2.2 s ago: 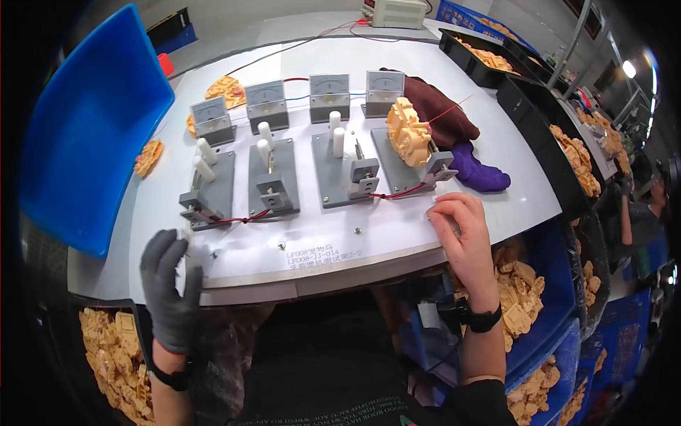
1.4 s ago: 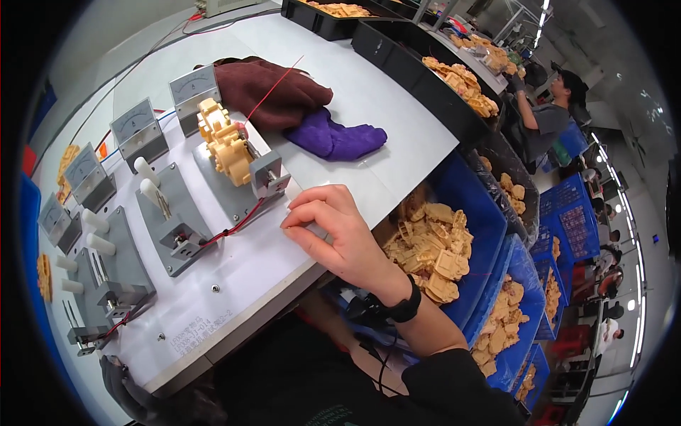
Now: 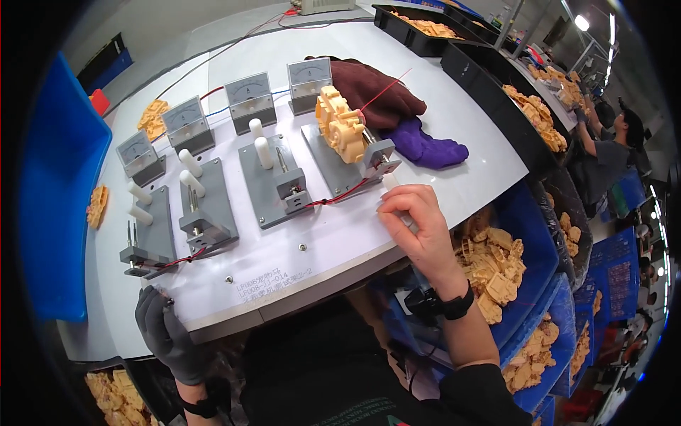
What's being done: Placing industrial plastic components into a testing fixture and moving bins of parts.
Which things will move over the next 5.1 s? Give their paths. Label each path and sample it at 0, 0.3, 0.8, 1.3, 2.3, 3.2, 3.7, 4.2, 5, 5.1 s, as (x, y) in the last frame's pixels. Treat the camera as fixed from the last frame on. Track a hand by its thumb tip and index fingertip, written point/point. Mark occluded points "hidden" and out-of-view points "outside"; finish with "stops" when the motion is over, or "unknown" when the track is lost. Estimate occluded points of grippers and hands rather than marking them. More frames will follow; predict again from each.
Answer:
beige plastic gearbox: (339, 124) (339, 124) (149, 254) (78, 342) (95, 381) stops
beige plastic gearbox: (98, 207) (98, 207) (98, 207) (98, 207) (102, 206) (107, 220) (124, 209) (124, 215) stops
beige plastic gearbox: hidden hidden (125, 161) (125, 161) (125, 161) (125, 161) (125, 161) (125, 161) (123, 203) (116, 225)
left hand: (163, 312)/(159, 294) (151, 294)/(137, 252) (381, 132)/(395, 122) (82, 351)/(65, 332) (109, 221)/(96, 204) (121, 238)/(96, 205) (143, 238)/(134, 197) (133, 248)/(117, 178) (125, 222)/(120, 193) (120, 243)/(112, 215)
right hand: (384, 219)/(387, 210) (391, 187)/(412, 158) (373, 185)/(389, 172) (397, 180)/(406, 159) (415, 177)/(422, 153) (165, 293)/(146, 256) (165, 310)/(147, 274) (175, 290)/(156, 258) (178, 310)/(157, 287) (177, 308)/(157, 287)

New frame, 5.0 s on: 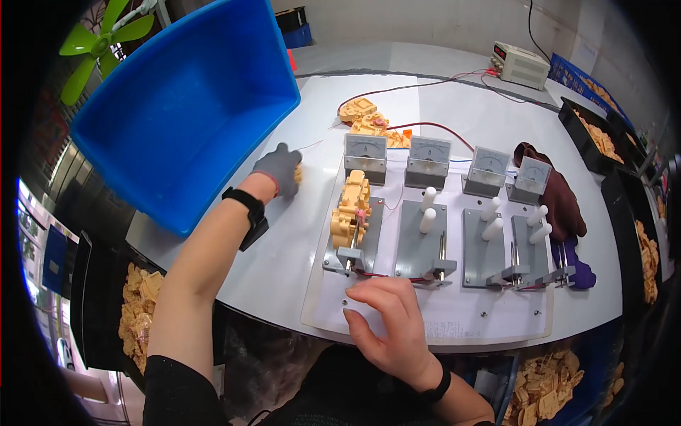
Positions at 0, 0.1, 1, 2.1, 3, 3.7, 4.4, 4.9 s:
beige plastic gearbox: (297, 174) (279, 188) (422, 296) (391, 170) (429, 211) (427, 219) stops
beige plastic gearbox: (369, 125) (369, 125) hidden hidden hidden hidden (367, 132) (314, 163)
left hand: (290, 190)/(295, 162) (274, 205)/(278, 176) (372, 287)/(381, 222) (367, 127)/(383, 147) (439, 223)/(426, 181) (299, 153)/(293, 133) (367, 140)/(376, 121) (319, 181)/(313, 153)
right hand: (350, 314)/(354, 292) (350, 312)/(354, 292) (441, 333)/(479, 273) (428, 292)/(440, 269) (417, 309)/(433, 291) (417, 311)/(426, 307) (419, 331)/(429, 322) (398, 330)/(400, 320)

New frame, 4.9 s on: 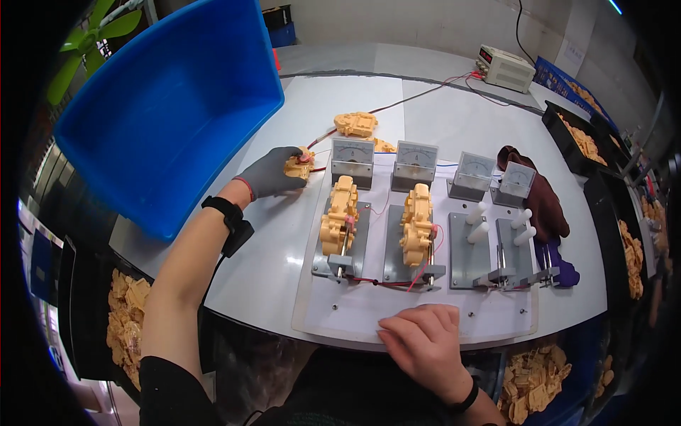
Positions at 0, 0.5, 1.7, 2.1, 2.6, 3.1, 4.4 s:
beige plastic gearbox: (300, 164) (273, 194) (483, 353) (481, 370) (483, 355) (466, 306) (489, 209)
left hand: (305, 182)/(298, 154) (281, 211)/(274, 177) (486, 380)/(479, 318) (465, 391)/(466, 340) (463, 362)/(455, 327) (455, 306)/(456, 270) (503, 213)/(480, 173)
right hand: (390, 332)/(392, 322) (343, 313)/(345, 304) (478, 360)/(502, 347) (478, 384)/(514, 358) (486, 362)/(503, 337) (508, 309)/(512, 278) (483, 307)/(496, 292)

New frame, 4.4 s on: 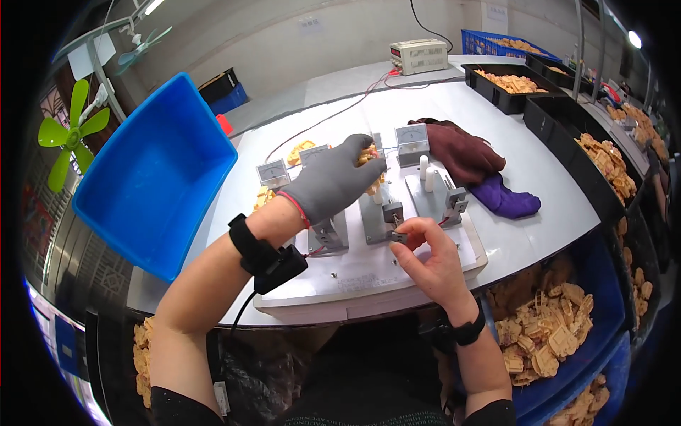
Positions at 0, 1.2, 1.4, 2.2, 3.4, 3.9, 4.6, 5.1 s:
beige plastic gearbox: (371, 168) (374, 191) stops
beige plastic gearbox: hidden hidden (310, 159) (310, 159) (259, 149) (267, 156) (240, 223) (240, 223)
beige plastic gearbox: (301, 150) (301, 150) (301, 150) (311, 149) (294, 142) (294, 142) (299, 143) (286, 157)
left hand: (379, 166)/(360, 146) (235, 234)/(228, 220) (251, 190)/(247, 175) (308, 181)/(313, 163) (267, 165)/(259, 141) (264, 171)/(265, 152) (293, 158)/(295, 134) (287, 168)/(281, 151)
right hand: (396, 249)/(403, 232) (433, 235)/(435, 225) (439, 243)/(442, 234) (438, 268)/(447, 253) (433, 258)/(445, 251) (438, 274)/(445, 260) (420, 265)/(439, 259) (415, 264)/(429, 255)

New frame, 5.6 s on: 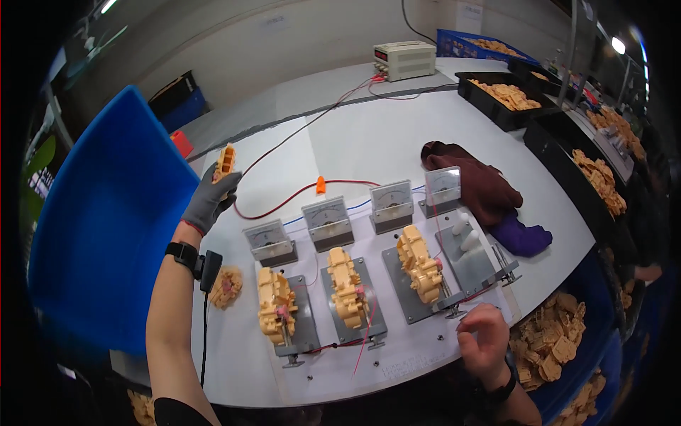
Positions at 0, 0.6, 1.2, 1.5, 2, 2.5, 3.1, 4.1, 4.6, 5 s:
beige plastic gearbox: (225, 167) (272, 205) (442, 200) (473, 201) (485, 237) (475, 239) stops
left hand: (240, 175)/(232, 167) (222, 188)/(289, 195) (454, 180)/(433, 169) (488, 201)/(464, 170) (483, 234)/(480, 211) (491, 326)/(525, 272) (290, 410)/(276, 392) (264, 360)/(256, 349) stops
right hand: (457, 333)/(468, 322) (516, 291)/(522, 279) (503, 286)/(507, 276) (504, 292)/(509, 285) (504, 293)/(508, 284) (523, 275)/(527, 255) (493, 293)/(490, 287) (500, 295)/(495, 290) (509, 291)/(504, 282) (474, 240)/(486, 213)

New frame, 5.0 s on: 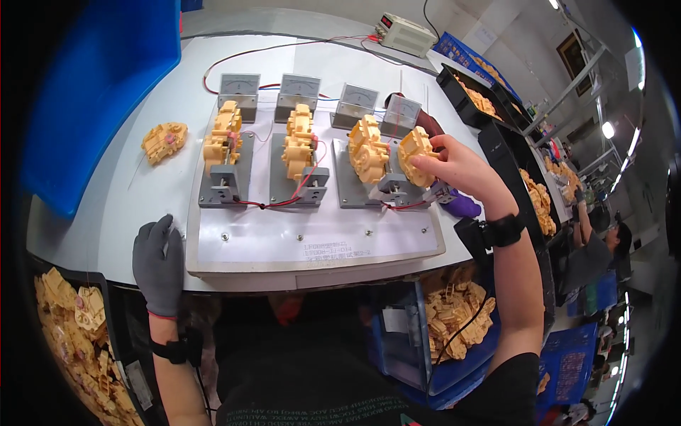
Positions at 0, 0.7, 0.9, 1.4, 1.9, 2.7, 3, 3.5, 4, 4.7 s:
red and black power cable: (206, 86) (206, 86) (206, 86) (206, 86) (206, 86) (206, 86) (206, 86) (206, 86) (206, 86) (237, 89)
right hand: (419, 157)/(432, 149) (449, 147)/(457, 139) (480, 177)/(481, 167) (468, 169)/(464, 168) (419, 163)/(431, 154) (420, 162)/(434, 152) (441, 140)/(448, 140) (452, 78)/(453, 68) (280, 39)/(276, 39) (291, 90)/(290, 92)

